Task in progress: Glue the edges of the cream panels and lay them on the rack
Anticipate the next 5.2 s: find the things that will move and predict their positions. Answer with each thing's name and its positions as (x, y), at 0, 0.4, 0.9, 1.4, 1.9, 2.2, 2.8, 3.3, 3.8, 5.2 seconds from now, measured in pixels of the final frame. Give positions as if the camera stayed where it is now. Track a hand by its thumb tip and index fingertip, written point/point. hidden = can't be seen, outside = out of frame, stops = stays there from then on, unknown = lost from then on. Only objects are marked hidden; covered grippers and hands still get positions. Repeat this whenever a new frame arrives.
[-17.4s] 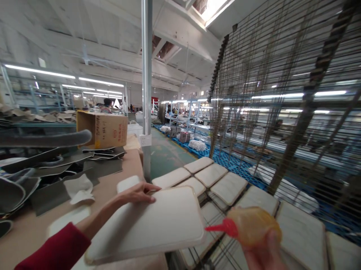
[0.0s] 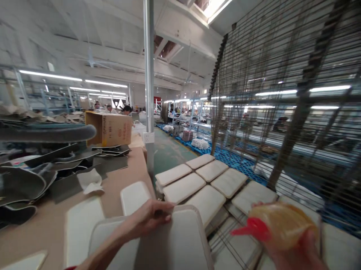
glue bottle with red nozzle: (279, 227) (275, 221) (229, 207) (242, 215) (266, 223) (271, 221) (287, 234) (282, 234) (283, 248) hidden
cream rounded panel: (155, 246) (161, 261) (139, 241) (144, 255) (153, 262) (155, 254) (160, 246) (157, 248) (155, 256) (153, 243)
left hand: (174, 219)/(176, 223) (189, 246)/(199, 242) (161, 233)/(179, 237) (167, 244)/(188, 248) (177, 248)/(196, 250) (179, 241)/(196, 240) (182, 224)/(192, 226) (181, 220)/(189, 225) (179, 220)/(187, 223) (175, 202)/(182, 203)
right hand: (307, 223)/(279, 205) (310, 221)/(275, 190) (248, 206)/(231, 178) (266, 215)/(236, 181) (296, 230)/(261, 188) (302, 227)/(267, 189) (315, 243)/(294, 208) (304, 242)/(284, 207) (310, 255)/(286, 217) unknown

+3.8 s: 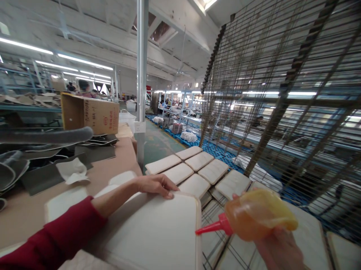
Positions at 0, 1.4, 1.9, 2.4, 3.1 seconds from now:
glue bottle with red nozzle: (257, 215) hidden hidden (253, 224) (243, 223)
cream rounded panel: (151, 232) (147, 223) (154, 226) (156, 228) (154, 236)
left hand: (174, 201)/(180, 204) (168, 187)/(174, 188) (169, 189)/(173, 189) (167, 189)/(168, 190) (167, 187)/(164, 190)

